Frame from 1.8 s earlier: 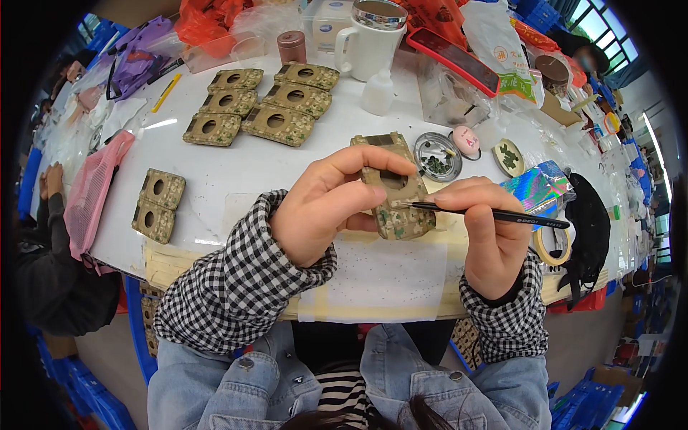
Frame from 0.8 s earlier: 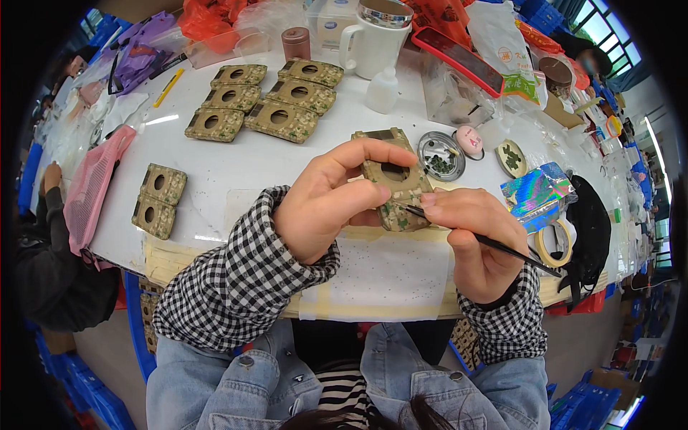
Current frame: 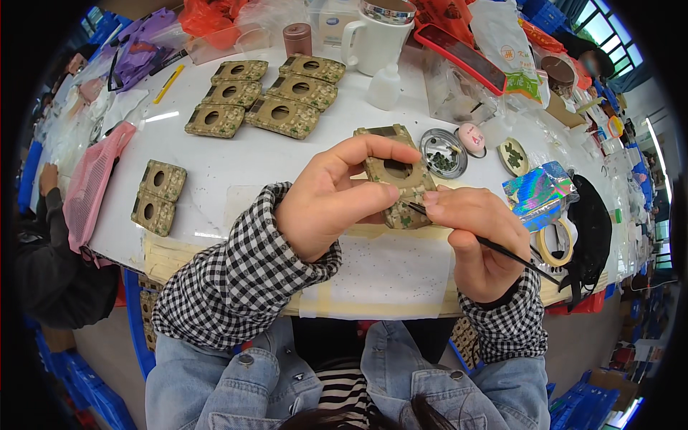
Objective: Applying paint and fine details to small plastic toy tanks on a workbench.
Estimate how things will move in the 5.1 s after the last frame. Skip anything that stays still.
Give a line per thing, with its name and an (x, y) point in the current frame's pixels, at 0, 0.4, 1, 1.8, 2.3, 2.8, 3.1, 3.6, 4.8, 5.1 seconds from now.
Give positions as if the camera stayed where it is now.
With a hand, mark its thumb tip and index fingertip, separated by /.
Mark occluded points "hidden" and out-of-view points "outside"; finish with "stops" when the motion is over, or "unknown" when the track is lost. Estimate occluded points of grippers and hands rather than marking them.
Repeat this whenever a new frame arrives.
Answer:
camouflage toy tank hull: (398, 181) (397, 181) (397, 180) (412, 189) (413, 190) (412, 190) (411, 190) (410, 190) (403, 180) (407, 189)
black tweezers: hidden (482, 240) (488, 236) (499, 236) (493, 254) (489, 252) (489, 251) (488, 251) (499, 189) (487, 186)
left hand: (392, 190)/(410, 159) (391, 191)/(410, 159) (386, 187)/(409, 158) (398, 169)/(421, 155) (404, 174)/(425, 155) unknown

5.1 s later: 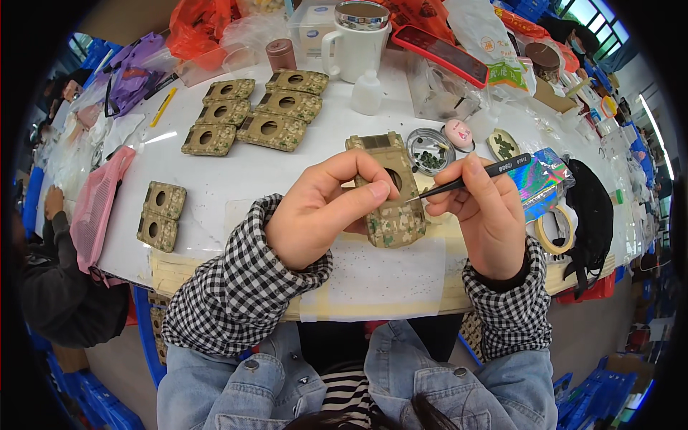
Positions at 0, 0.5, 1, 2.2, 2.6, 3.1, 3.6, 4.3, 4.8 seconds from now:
camouflage toy tank hull: (389, 189) (392, 198) (386, 183) stops
black tweezers: (469, 178) (469, 181) (494, 207) (479, 204) (477, 211) (471, 217) (474, 222) (471, 224) (472, 229)
left hand: (380, 186)/(388, 193) (390, 192)/(396, 202) (367, 216)/(397, 155) (379, 211)/(394, 149) (376, 210)/(393, 152) (372, 207)/(393, 152) (373, 205)/(393, 153) (371, 203)/(391, 155) (371, 199)/(389, 156)
right hand: (478, 160)/(437, 177) (476, 164)/(437, 176) (454, 210)/(441, 192) (422, 200)/(417, 190) (414, 209)/(414, 194) (415, 215)/(415, 200) (411, 218)/(410, 200) stops

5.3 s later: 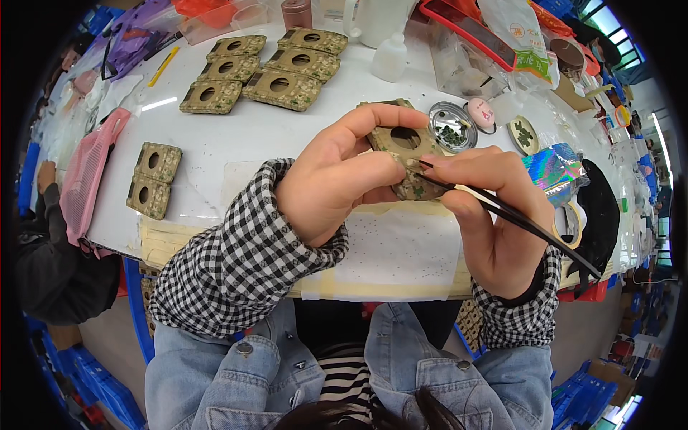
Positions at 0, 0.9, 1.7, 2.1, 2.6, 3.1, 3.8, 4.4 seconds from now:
black tweezers: (509, 212) (508, 211) (505, 221) (549, 191) (538, 184) (500, 194) (498, 195) (538, 182)
right hand: (443, 196)/(443, 174) (442, 194)/(442, 173) (435, 208)/(442, 178) (531, 190)/(506, 157) (525, 182)/(503, 153) (446, 187)/(446, 154) (440, 188)/(444, 156) (532, 180)/(508, 143)

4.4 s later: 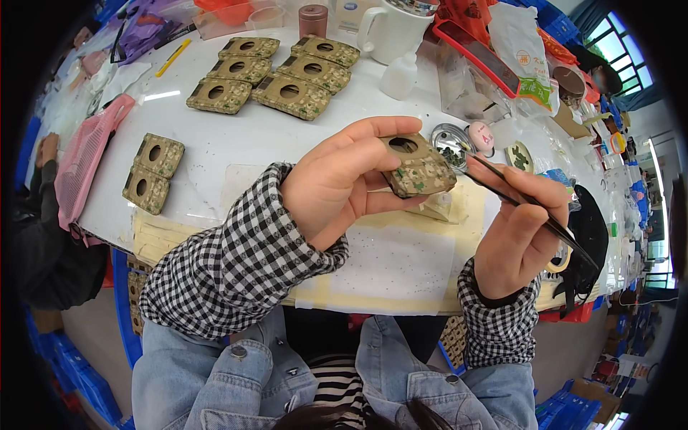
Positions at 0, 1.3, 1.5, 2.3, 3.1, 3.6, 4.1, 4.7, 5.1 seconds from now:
camouflage toy tank hull: (415, 162) (398, 153) (398, 155) (397, 147) (402, 138) (401, 136) (391, 136) (357, 147) (340, 143)
black tweezers: (534, 209) (535, 168) (533, 168) (508, 182) (498, 189) (517, 181) (514, 184) (571, 296) (467, 330)
left hand: (392, 146)/(415, 128) (368, 109)/(408, 120) (367, 111)/(407, 121) (369, 115)/(403, 117) (375, 121)/(396, 107) (368, 106)/(373, 132) (368, 112)/(380, 125) (357, 141)/(345, 83) (320, 139)/(315, 101)
right hand: (530, 206)/(510, 170) (525, 139)/(522, 138) (521, 139)/(518, 138) (481, 155)/(495, 163) (473, 165)/(483, 169) (537, 165)/(493, 149) (530, 165)/(491, 141) (579, 298)/(578, 257) (442, 322)/(462, 313)

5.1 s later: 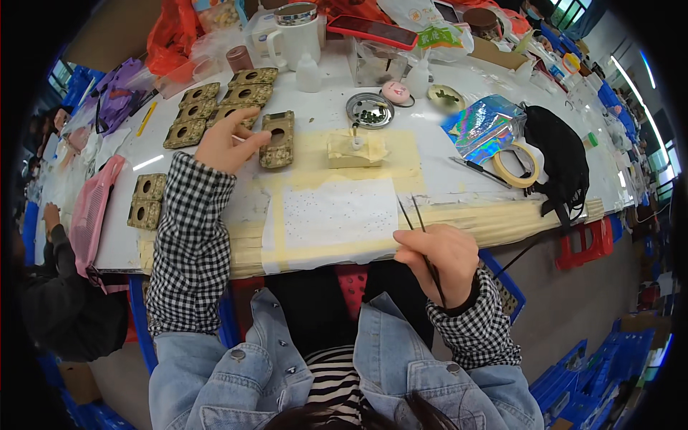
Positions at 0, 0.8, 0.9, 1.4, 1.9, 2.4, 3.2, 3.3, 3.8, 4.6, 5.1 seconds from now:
black tweezers: (426, 254) (404, 277) (396, 279) (403, 294) (402, 286) (402, 287) (403, 279) stops
silver craft knife: (480, 172) (480, 172) (480, 172) (481, 180) (454, 245) hidden hidden hidden hidden hidden hidden
left hand: (264, 138)/(257, 115) (405, 291)/(420, 291) (399, 286)/(416, 300) (397, 283)/(412, 310) (396, 277)/(406, 304) (395, 276)/(405, 303) (405, 286)/(417, 289) (406, 286)/(420, 281) (407, 292)/(419, 275) (402, 278)/(410, 292) (400, 270)/(407, 292)
right hand: (398, 253)/(409, 235) (429, 292)/(425, 253) (452, 279)/(459, 240) (485, 181)/(484, 168) (460, 257)/(448, 235) (448, 267)/(424, 240) (459, 267)/(437, 238) (458, 269)/(435, 240) (457, 267)/(437, 235) (453, 267)/(431, 239) (453, 267)/(431, 237)

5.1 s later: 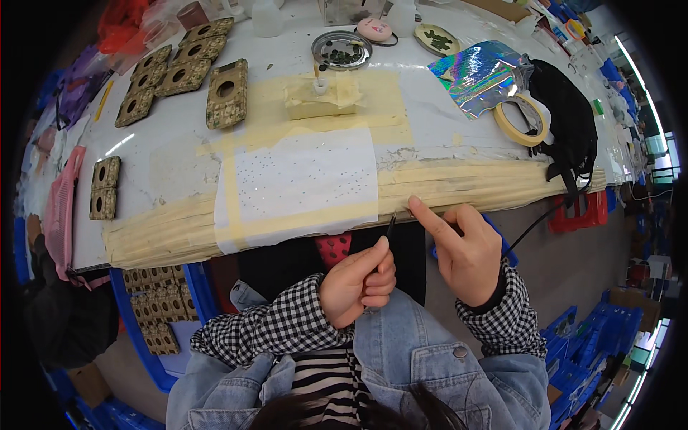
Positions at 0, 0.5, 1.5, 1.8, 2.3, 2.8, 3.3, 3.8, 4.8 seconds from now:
black tweezers: (383, 252) (376, 260) (376, 267) (417, 264) (521, 218) (547, 207) (550, 201) (547, 195) (518, 139)
left hand: (380, 238)/(389, 266) (377, 232)/(383, 262) (370, 255)/(400, 261) (370, 251)/(406, 257) outside outside outside outside (243, 386)/(275, 339)
right hand: (443, 234)/(416, 199) (437, 231)/(412, 196) (400, 302)/(376, 321) (414, 342)/(427, 282) (494, 210)/(514, 193) (545, 175)/(545, 165) (547, 172)/(547, 165) (544, 165)/(543, 160) (516, 128)/(519, 115)

